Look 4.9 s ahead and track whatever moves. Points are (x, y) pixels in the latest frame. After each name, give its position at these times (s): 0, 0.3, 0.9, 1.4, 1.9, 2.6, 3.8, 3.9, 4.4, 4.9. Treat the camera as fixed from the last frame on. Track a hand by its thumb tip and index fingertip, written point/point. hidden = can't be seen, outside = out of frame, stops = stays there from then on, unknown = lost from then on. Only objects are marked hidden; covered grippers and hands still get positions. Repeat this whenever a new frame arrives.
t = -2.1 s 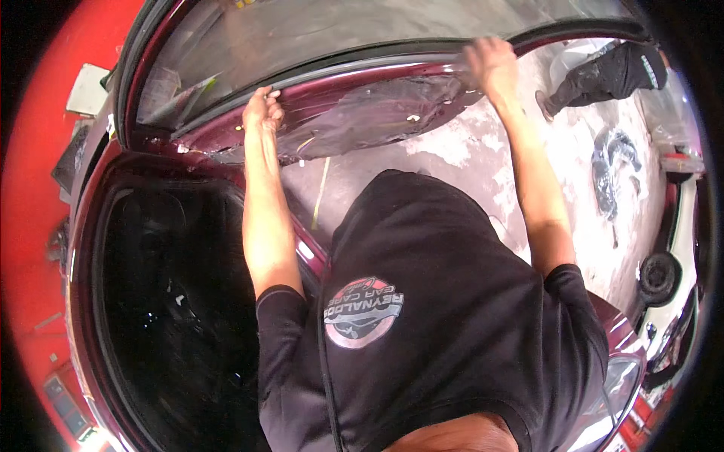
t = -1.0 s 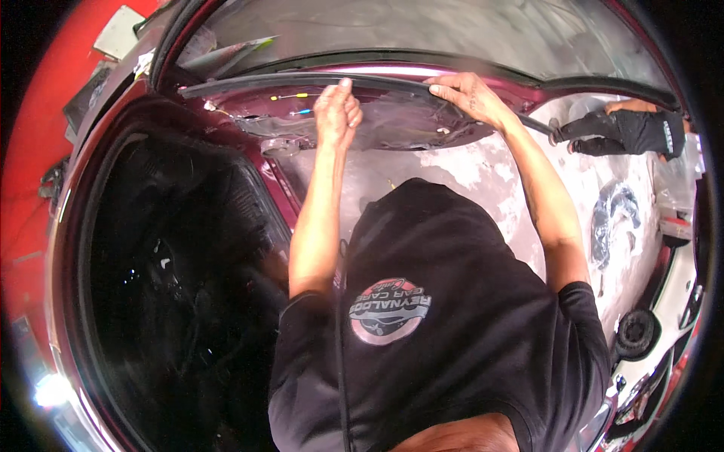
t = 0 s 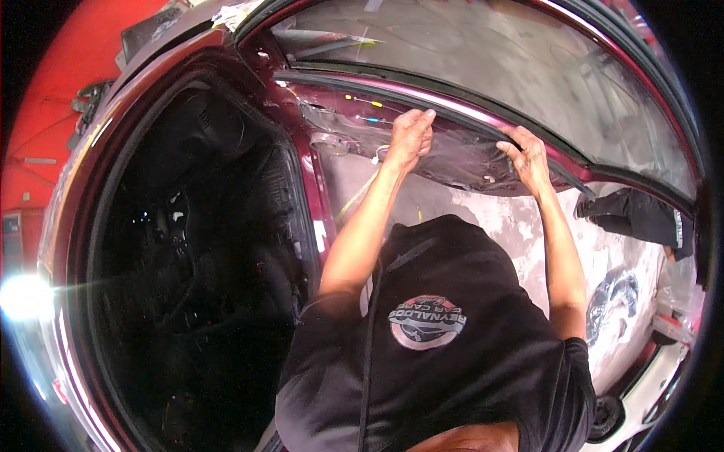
long black window seal strip: (443, 111) (444, 109) (444, 89) (443, 89) (445, 93) (468, 101) (473, 103) (473, 104) (476, 105) (453, 100)
left hand: (431, 113)/(424, 126) (424, 109)/(418, 122) (420, 89)/(424, 94) (409, 83)/(412, 89) (400, 82)/(404, 88) (386, 82)/(391, 88) (378, 79)/(385, 85) (377, 78)/(384, 85) (378, 79)/(384, 86) (393, 83)/(395, 88)
right hand: (501, 144)/(504, 130) (504, 147)/(506, 125) (504, 120)/(502, 104) (506, 122)/(496, 102) (533, 137)/(528, 117) (577, 169)/(579, 169) (578, 165)/(575, 165) stops

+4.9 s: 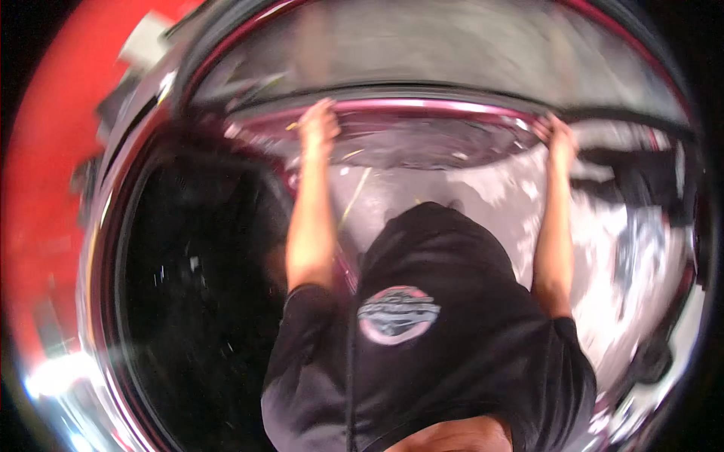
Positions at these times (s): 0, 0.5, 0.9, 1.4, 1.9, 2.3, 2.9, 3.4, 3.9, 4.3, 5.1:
long black window seal strip: (390, 94) (395, 89) (373, 165) (374, 260) (335, 254) (299, 265) (309, 282) (266, 278) hidden hidden hidden
left hand: (327, 100)/(331, 104) (334, 93)/(337, 98) (331, 189)/(337, 193) (347, 282)/(353, 283) (324, 304)/(329, 301) (381, 301)/(385, 297) (418, 280)/(421, 278) (436, 277)/(436, 272) (444, 272)/(448, 266) (447, 269)/(448, 264) (415, 285)/(415, 280)
right hand: (556, 117)/(549, 114) (581, 118)/(574, 114) (567, 132)/(562, 121) (477, 192)/(468, 184) (419, 209)/(417, 204) (344, 245)/(343, 241) (350, 269)/(331, 265) (277, 276)/(261, 274) (274, 260)/(261, 262) (285, 261)/(274, 258) (407, 220)/(408, 219)

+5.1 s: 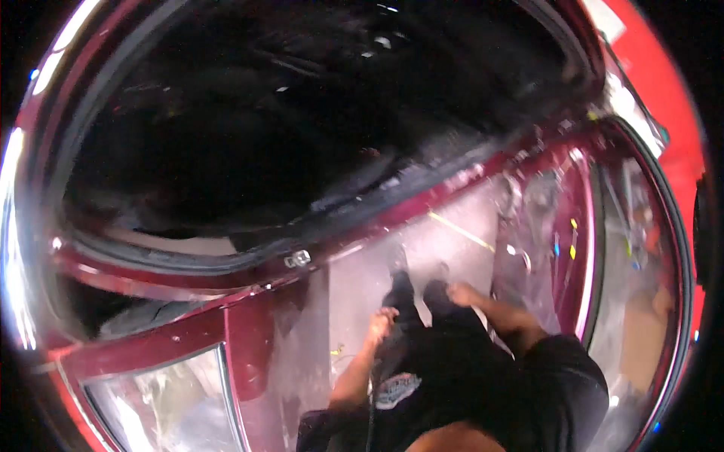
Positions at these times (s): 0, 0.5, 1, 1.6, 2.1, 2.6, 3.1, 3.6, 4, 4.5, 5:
left hand: (389, 314)/(394, 313) (373, 324)/(377, 318) (376, 365)/(379, 361) (389, 415)/(390, 411) (352, 443)/(356, 441) (379, 443)/(381, 441) outside outside outside outside outside
right hand: (449, 297)/(448, 296) (446, 270)/(446, 268) (468, 323)/(469, 322) (420, 330)/(419, 333) (364, 400)/(365, 395) (356, 400)/(356, 398) (343, 424)/(342, 419) (315, 422)/(316, 417) (225, 416)/(225, 411) (254, 395)/(256, 391) (207, 389)/(206, 383)

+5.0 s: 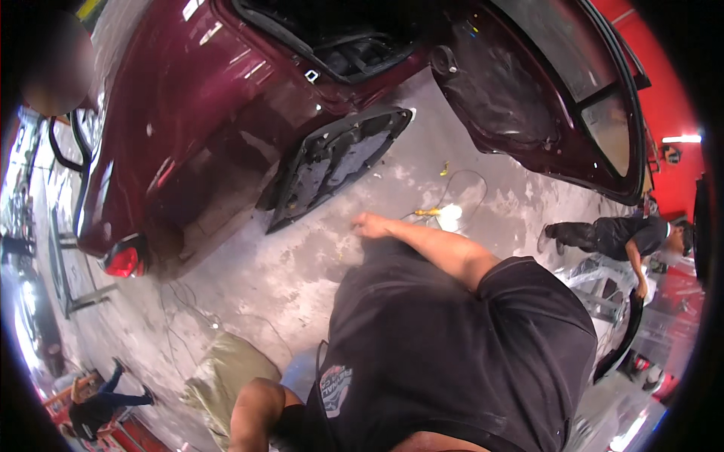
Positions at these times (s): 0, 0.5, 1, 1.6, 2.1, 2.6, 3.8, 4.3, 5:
left hand: outside (301, 211)/(302, 201) (331, 301)/(343, 285) outside (154, 377)/(157, 372) (209, 373)/(213, 375) (100, 287)/(100, 288) (82, 239)/(82, 241) (94, 210)/(94, 213)
right hand: (356, 231)/(350, 225) (369, 179)/(367, 180) (357, 165)/(359, 166) (272, 245)/(277, 243) (207, 273)/(209, 273) (154, 305)/(156, 303) (100, 222)/(106, 217) (105, 172)/(110, 170) (82, 147)/(90, 141)

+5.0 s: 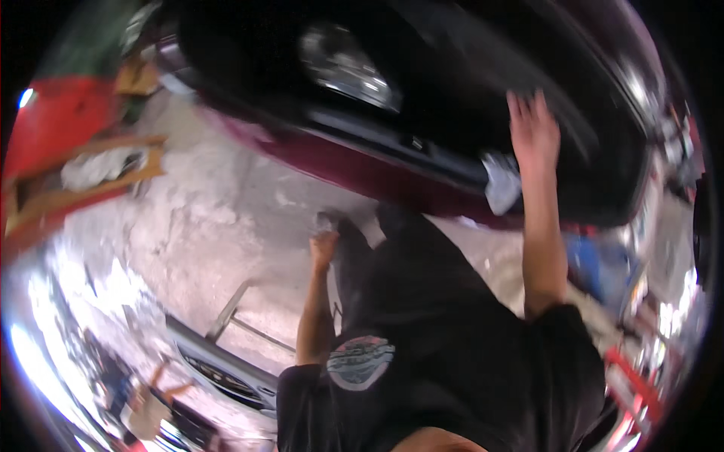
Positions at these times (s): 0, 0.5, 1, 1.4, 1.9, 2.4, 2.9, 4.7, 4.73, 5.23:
left hand: (335, 235)/(336, 239) (294, 228)/(294, 230) (200, 187)/(202, 180) (170, 184)/(173, 188) (153, 154)/(157, 156) (133, 109)/(133, 114) (136, 110)/(134, 114) (164, 3)/(168, 1) outside outside
right hand: (540, 101)/(530, 89) (482, 167)/(474, 164) (302, 175)/(310, 182) (178, 113)/(184, 111) (183, 76)/(187, 78) (150, 60)/(156, 62) (165, 41)/(167, 46) (179, 9)/(184, 13) (181, 8)/(186, 11) (153, 76)/(156, 75)

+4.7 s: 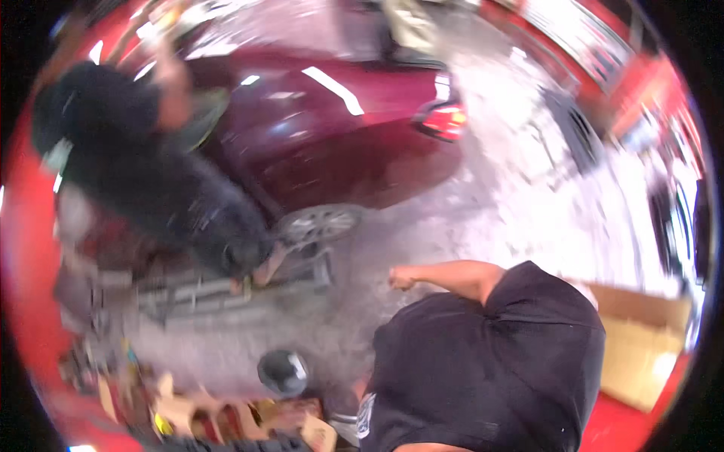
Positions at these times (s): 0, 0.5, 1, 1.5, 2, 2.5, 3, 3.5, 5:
grey interior door trim panel: (571, 130) (571, 130) (571, 130) (571, 130) (571, 130) (589, 120) (585, 115) (586, 120) (606, 105)
left hand: (364, 377)/(360, 377) (361, 315)/(356, 314) (442, 241)/(438, 242) (480, 175)/(477, 173) (496, 163)/(493, 162) (544, 138)/(542, 138) (559, 137)/(555, 137) (556, 137)/(554, 137) (613, 136)/(609, 135)
right hand: (398, 287)/(397, 286) (470, 283)/(467, 285) (488, 295)/(488, 294) (527, 233)/(526, 234) (556, 211)/(556, 211) (569, 169)/(573, 169) (569, 153)/(573, 149) (567, 151)/(571, 146) (614, 153)/(616, 145)

